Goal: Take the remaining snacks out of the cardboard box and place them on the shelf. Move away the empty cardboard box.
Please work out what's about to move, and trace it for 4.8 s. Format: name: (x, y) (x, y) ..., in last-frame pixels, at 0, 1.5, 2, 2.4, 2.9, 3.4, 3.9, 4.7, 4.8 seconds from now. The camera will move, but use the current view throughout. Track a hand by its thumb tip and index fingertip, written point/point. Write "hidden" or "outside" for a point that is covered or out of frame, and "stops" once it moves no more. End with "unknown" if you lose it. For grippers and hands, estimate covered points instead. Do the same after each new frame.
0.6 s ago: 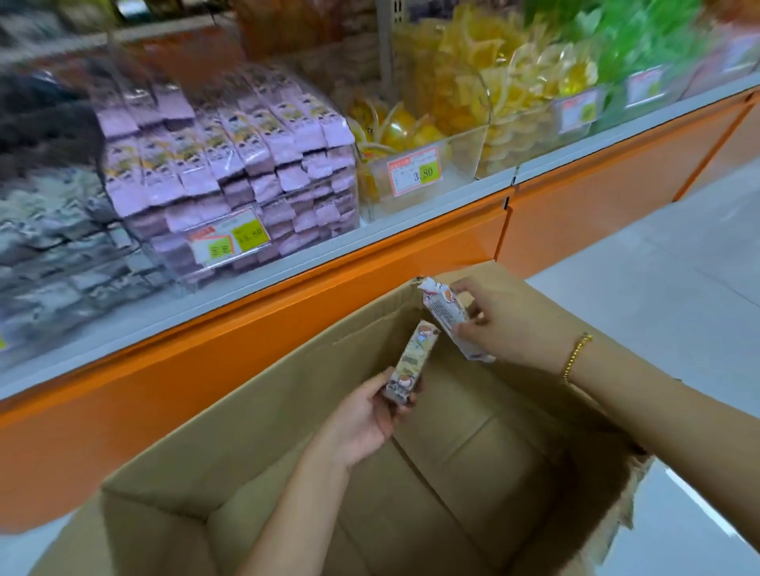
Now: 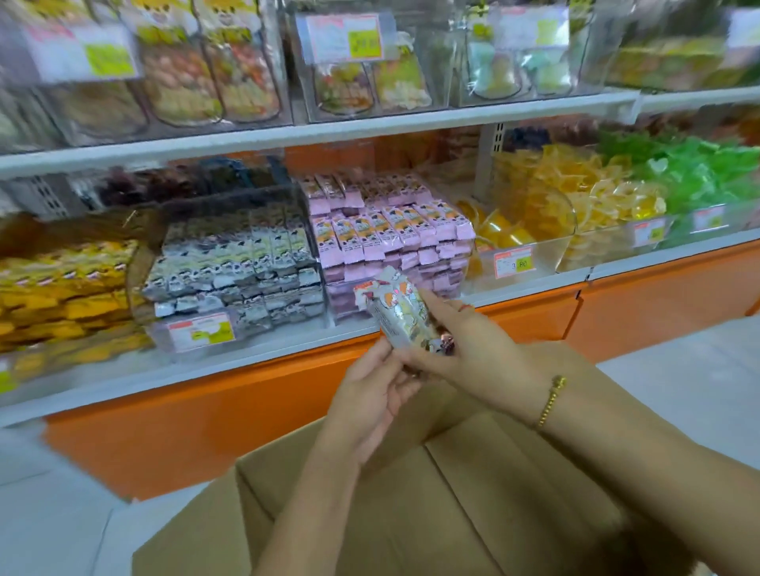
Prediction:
cardboard box: (439, 499) (439, 499) (439, 499) (441, 518) (462, 533) (412, 560) outside outside outside
silver snack packet: (410, 309) (167, 222) hidden hidden hidden hidden hidden hidden hidden
left hand: (404, 350)/(422, 330) (144, 297)/(116, 264) (153, 326)/(153, 313) (260, 571)/(244, 559) outside (186, 575)/(190, 573) outside outside outside
right hand: (398, 349)/(407, 282) (184, 226)/(169, 213) (191, 266)/(221, 276) (393, 416)/(397, 405) (520, 519)/(519, 505) (507, 443)/(535, 421) (547, 450)/(532, 410) (513, 485)/(500, 483) (483, 475)/(467, 482)

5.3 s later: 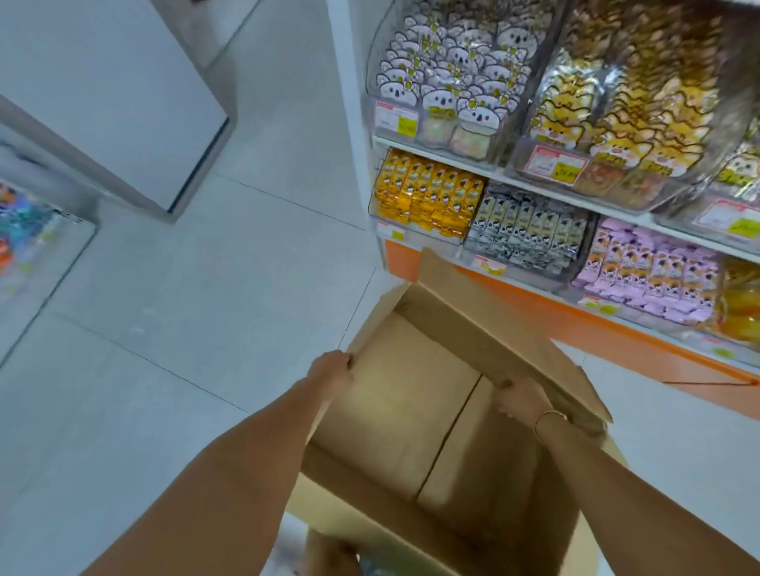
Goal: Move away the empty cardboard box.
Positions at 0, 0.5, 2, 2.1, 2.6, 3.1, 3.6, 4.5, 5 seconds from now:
cardboard box: (445, 433) (383, 396) outside outside outside outside outside outside outside
left hand: (341, 370)/(350, 360) (247, 344)/(265, 337) outside outside outside outside outside outside outside
right hand: (501, 396)/(494, 393) (485, 398)/(482, 392) (6, 172)/outside outside outside outside outside outside outside

